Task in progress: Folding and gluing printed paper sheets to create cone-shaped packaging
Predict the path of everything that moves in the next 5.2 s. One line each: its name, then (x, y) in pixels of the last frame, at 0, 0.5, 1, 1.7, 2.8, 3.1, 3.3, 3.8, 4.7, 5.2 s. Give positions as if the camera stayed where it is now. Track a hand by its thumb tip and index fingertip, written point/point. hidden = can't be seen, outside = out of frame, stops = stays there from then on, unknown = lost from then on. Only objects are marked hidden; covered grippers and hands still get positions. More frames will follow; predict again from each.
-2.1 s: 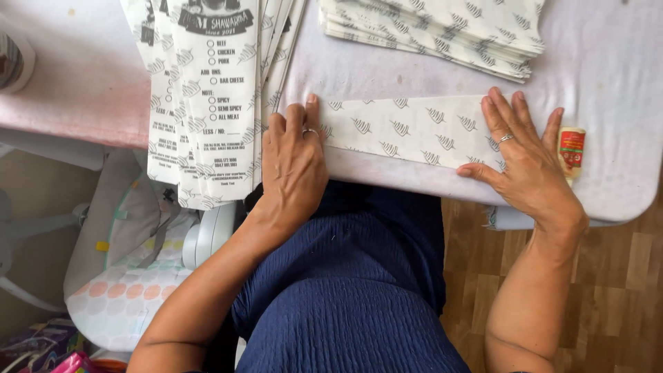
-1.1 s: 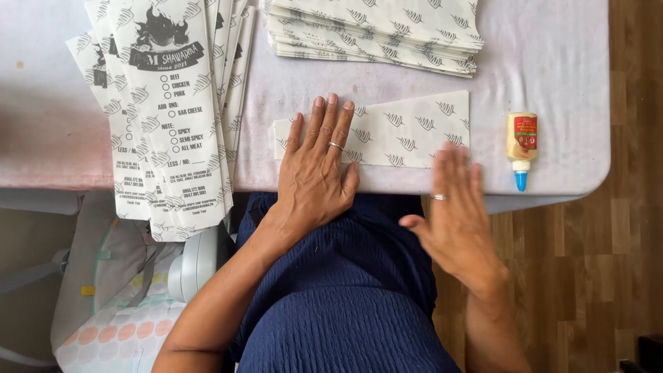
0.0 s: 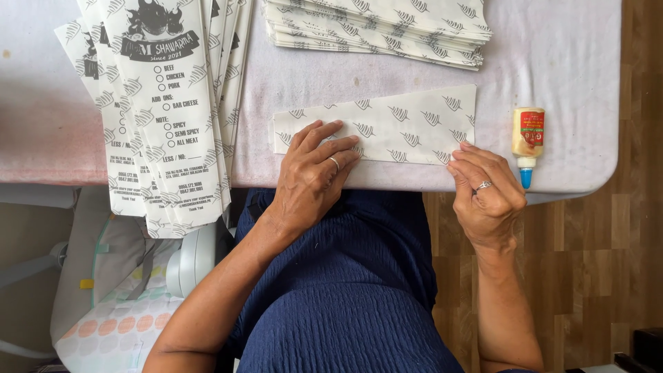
glue bottle with blue tip: (527, 140) (527, 140) (527, 140) (527, 140) (530, 141) (601, 156) (552, 172) (475, 164) (428, 167) (333, 159)
printed paper wrapper: (378, 130) (377, 130) (378, 131) (343, 143) (174, 110) stops
printed paper wrapper: (383, 7) (383, 7) (383, 7) (383, 7) (383, 134) (392, 129) (392, 132) (391, 134) (388, 134) (386, 122)
left hand: (357, 156)/(357, 157) (357, 169)/(377, 160) (361, 174)/(379, 160) (299, 161)/(297, 131) (330, 160)/(341, 148) (343, 156)/(330, 153) (335, 148)/(332, 147) (332, 134)/(326, 135) (326, 127)/(324, 128) (324, 124)/(321, 126)
right hand: (448, 160)/(450, 161) (397, 203)/(407, 153) (463, 188)/(473, 162) (489, 81)/(493, 67) (513, 145)/(536, 130) (605, 151)/(645, 140) (554, 175)/(584, 164) (473, 159)/(496, 159) (422, 161)/(447, 159) (334, 156)/(351, 146)

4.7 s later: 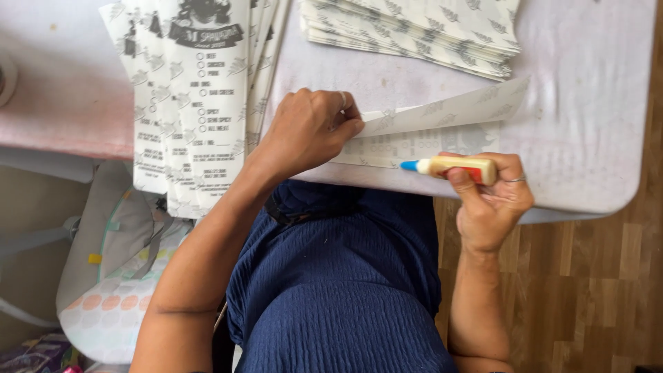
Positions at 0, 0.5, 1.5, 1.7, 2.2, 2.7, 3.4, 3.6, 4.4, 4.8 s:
glue bottle with blue tip: (454, 169) (362, 153) (564, 161) stops
left hand: (355, 123)/(352, 123) (352, 119)/(348, 121) (352, 154)/(356, 156) (353, 155)/(359, 154) (364, 173)/(370, 152) (352, 149)/(333, 159) (298, 131)/(289, 97) (328, 140)/(345, 93) (370, 164)/(361, 107) (385, 192)/(415, 153)
right hand: (446, 165)/(471, 164) (361, 151)/(378, 142) (467, 168)/(464, 171) (466, 170)/(463, 170) (435, 160)/(448, 154) (445, 170)/(484, 98) (446, 174)/(484, 99) (438, 159)/(487, 93) (445, 185)/(444, 145) (529, 191)/(538, 163)

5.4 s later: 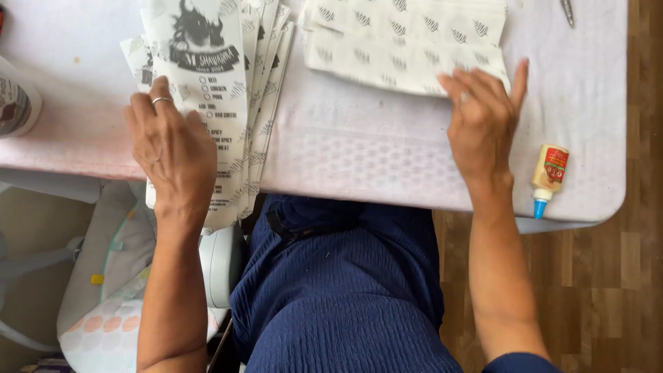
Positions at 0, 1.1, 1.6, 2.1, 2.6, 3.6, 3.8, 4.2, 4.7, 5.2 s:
glue bottle with blue tip: (549, 175) (494, 179) (553, 196) (495, 183) (362, 151) (545, 178) stops
printed paper wrapper: (409, 62) (416, 143) (415, 140) (412, 138) (402, 128) (409, 141) (409, 142) (411, 142) (409, 144) (404, 146)
left hand: (178, 117)/(157, 80) (360, 122)/(354, 122) (361, 120)/(354, 121) (357, 113)/(350, 118) (354, 110)/(351, 112) (357, 158)/(357, 159) (358, 158)/(360, 159) (361, 170)/(374, 157) (369, 166)/(365, 161) (362, 172)/(327, 114)
right hand: (456, 83)/(442, 79) (491, 179)/(521, 174) (552, 191)/(579, 199) (495, 182)/(518, 187) (359, 151)/(378, 148) (464, 177)/(461, 176) (464, 177)/(462, 177) (465, 177)/(464, 180) (430, 172)/(467, 114) (429, 175)/(468, 114)

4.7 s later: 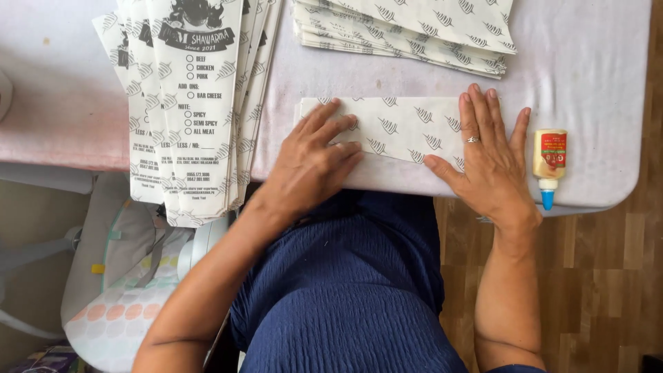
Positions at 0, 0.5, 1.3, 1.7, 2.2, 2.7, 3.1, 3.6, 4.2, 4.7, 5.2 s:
glue bottle with blue tip: (549, 162) (549, 162) (549, 162) (549, 162) (549, 162) (549, 162) (549, 162) (549, 162) (596, 168) (502, 162) (557, 171)
printed paper wrapper: (404, 128) (401, 129) (401, 128) (403, 128) (401, 131) (395, 136) (287, 101) (205, 91) stops
printed paper wrapper: (410, 13) (410, 13) (410, 13) (410, 13) (410, 13) (410, 13) outside (394, 129) (400, 126) stops
left hand: (362, 153)/(357, 148) (355, 160)/(316, 97) (317, 145)/(324, 137) (386, 143)/(408, 105) (373, 159)/(312, 91) (390, 193)/(388, 147) (257, 110)/(222, 68) (327, 136)/(329, 120) (357, 150)/(361, 129) (354, 109)/(347, 110) (355, 106)/(348, 106)
right hand: (427, 158)/(467, 94) (427, 161)/(469, 94) (431, 161)/(468, 94) (428, 162)/(470, 94) (422, 166)/(478, 99) (465, 222)/(497, 176) (456, 58)/(469, 18) (439, 167)/(449, 144) (599, 166)/(624, 169) (496, 160)/(521, 158) (554, 166)/(577, 173)

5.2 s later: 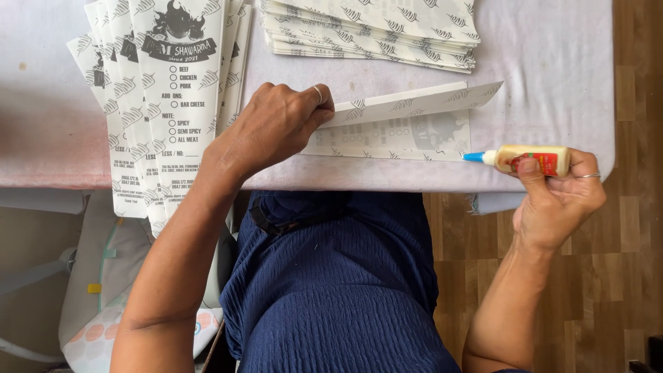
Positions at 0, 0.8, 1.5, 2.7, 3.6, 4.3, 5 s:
glue bottle with blue tip: (523, 160) (281, 153) (475, 149) (475, 149) (475, 149) (475, 149) (570, 154)
printed paper wrapper: (378, 124) (366, 109) (368, 130) (373, 128) (377, 131) (169, 99) (160, 101)
printed paper wrapper: (375, 10) (375, 10) (375, 10) (375, 10) (375, 10) (369, 133) (376, 141)
left hand: (326, 110)/(320, 111) (320, 103)/(316, 105) (330, 153)/(329, 150) (298, 177)/(304, 147) (391, 204)/(379, 114) (136, 95)/(95, 63) (345, 175)/(349, 159)
right hand: (526, 155)/(548, 160) (314, 147)/(333, 141) (482, 143)/(476, 144) (404, 155)/(428, 92) (410, 86)/(432, 48) (435, 150)/(404, 134) (574, 143)/(603, 144)

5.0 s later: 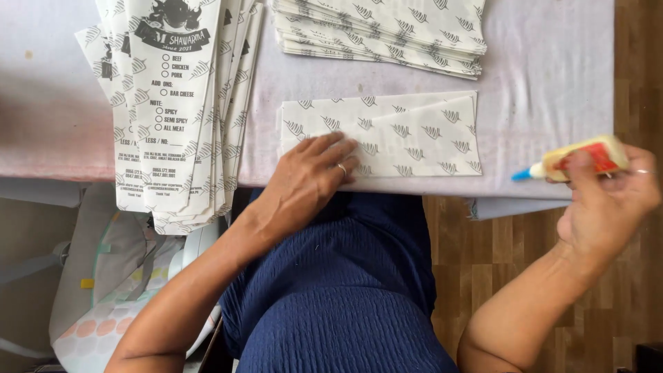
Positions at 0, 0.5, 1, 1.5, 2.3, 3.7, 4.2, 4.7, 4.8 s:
glue bottle with blue tip: (577, 162) (601, 176) (600, 181) (605, 190) (526, 187) (532, 154) stops
left hand: (352, 176)/(356, 160) (355, 177)/(354, 157) (352, 181)/(354, 169) (367, 162)/(350, 153) (363, 129)/(343, 128) (339, 172)/(361, 162) (317, 192)/(337, 157) (362, 199)/(389, 164) (351, 201)/(387, 165)
right hand: (577, 152)/(605, 153) (594, 172)/(628, 177) (594, 177)/(630, 189) (602, 190)/(620, 193) (520, 184)/(547, 188) (546, 141)/(570, 117) (437, 199)/(456, 162) (377, 200)/(389, 129) (382, 195)/(391, 122)

